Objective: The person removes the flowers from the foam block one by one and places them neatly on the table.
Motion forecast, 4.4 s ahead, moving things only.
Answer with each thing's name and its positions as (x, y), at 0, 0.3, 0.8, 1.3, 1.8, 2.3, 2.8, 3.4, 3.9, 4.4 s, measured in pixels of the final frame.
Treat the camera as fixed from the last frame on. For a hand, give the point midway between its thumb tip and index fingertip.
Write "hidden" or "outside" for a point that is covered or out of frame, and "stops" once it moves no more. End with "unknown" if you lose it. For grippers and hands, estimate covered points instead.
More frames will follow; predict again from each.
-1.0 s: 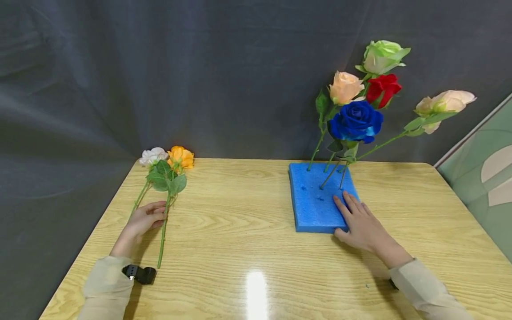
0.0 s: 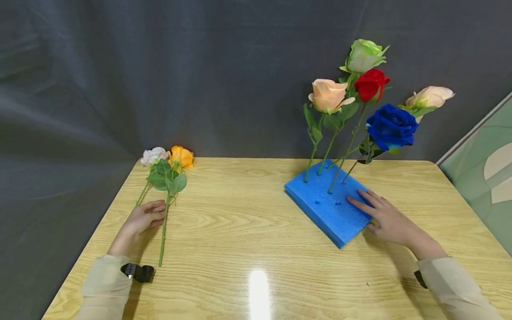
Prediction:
blue foam block: (332, 202) (333, 202) (332, 201) (333, 200) (337, 201) (343, 200) stops
short-stemmed peach rose: (321, 123) (321, 123) (321, 123) (321, 123) (321, 123) (321, 123) (321, 123) (327, 143) (305, 149) (290, 145)
left hand: (170, 207) (172, 199) (217, 183) (267, 178) (297, 180) (315, 185) (321, 186) (326, 188) (322, 187) (318, 184)
right hand: (363, 210) (355, 208) (336, 216) (340, 217) (349, 217) (360, 215) (355, 210) unknown

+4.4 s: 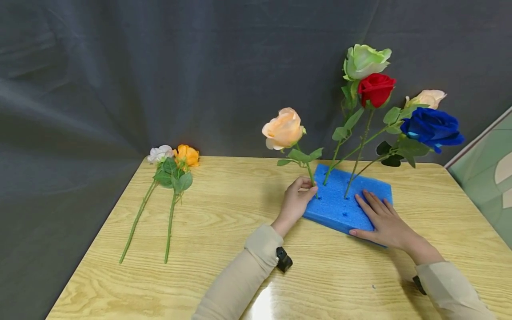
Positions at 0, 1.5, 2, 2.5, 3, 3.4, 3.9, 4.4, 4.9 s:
short-stemmed peach rose: (298, 151) (265, 135) (270, 143) (258, 146) (254, 151) (254, 160) (237, 171) (214, 176) (205, 182)
left hand: (323, 186) (308, 166) (297, 168) (280, 170) (271, 179) (267, 183) (245, 193) (220, 197) (208, 201)

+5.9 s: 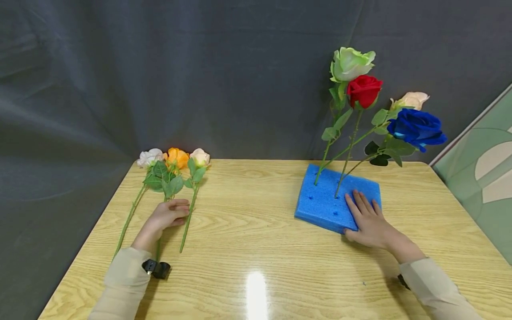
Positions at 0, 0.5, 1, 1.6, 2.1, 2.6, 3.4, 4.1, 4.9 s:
light green rose: (337, 109) (337, 109) (337, 109) (337, 109) (337, 109) (337, 109) (337, 109) (316, 130) (287, 148)
left hand: (194, 206) (201, 198) (232, 196) (273, 197) (289, 198) (299, 192) (313, 187) (319, 185) (319, 190)
right hand: (350, 211) (352, 214) (355, 220) (362, 219) (364, 217) (370, 215) (361, 201) (361, 200) unknown

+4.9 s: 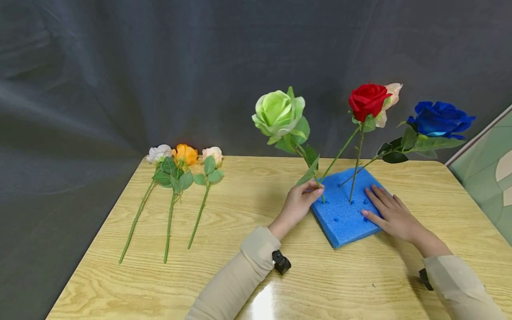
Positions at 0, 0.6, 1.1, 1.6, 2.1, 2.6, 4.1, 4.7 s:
light green rose: (298, 145) (297, 144) (295, 145) (298, 141) (297, 139) (271, 126) (267, 147) (242, 167)
left hand: (330, 189) (330, 187) (329, 186) (331, 184) (330, 180) (321, 168) (281, 187) (249, 204)

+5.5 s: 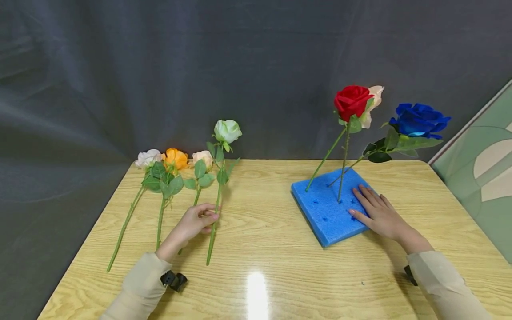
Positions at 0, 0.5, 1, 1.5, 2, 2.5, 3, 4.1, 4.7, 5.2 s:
light green rose: (222, 180) (221, 189) (223, 197) stops
long-stemmed peach rose: (344, 131) (344, 131) (344, 131) (344, 131) (344, 131) (344, 131) (344, 131) (341, 135) (330, 132) (326, 130)
left hand: (224, 212) (224, 217) (224, 223) (223, 212) (262, 193) (298, 192) (309, 184) (317, 185) stops

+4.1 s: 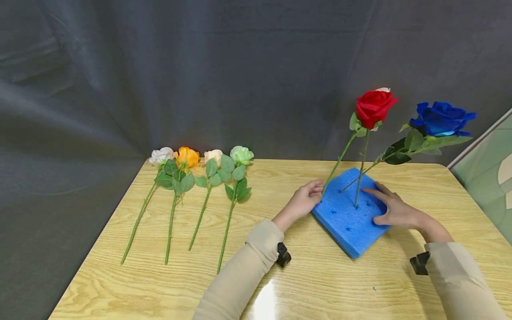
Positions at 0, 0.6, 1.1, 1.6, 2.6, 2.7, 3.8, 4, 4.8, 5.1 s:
long-stemmed peach rose: (354, 135) (343, 132) (339, 131) (326, 134) (287, 134) (283, 135) (274, 134) (269, 136) (260, 155) (261, 162)
left hand: (328, 187) (329, 188) (329, 190) (329, 191) (318, 178) (318, 177) (304, 174) (296, 172) (277, 183) (275, 190)
right hand: (374, 204) (364, 196) (366, 194) unknown

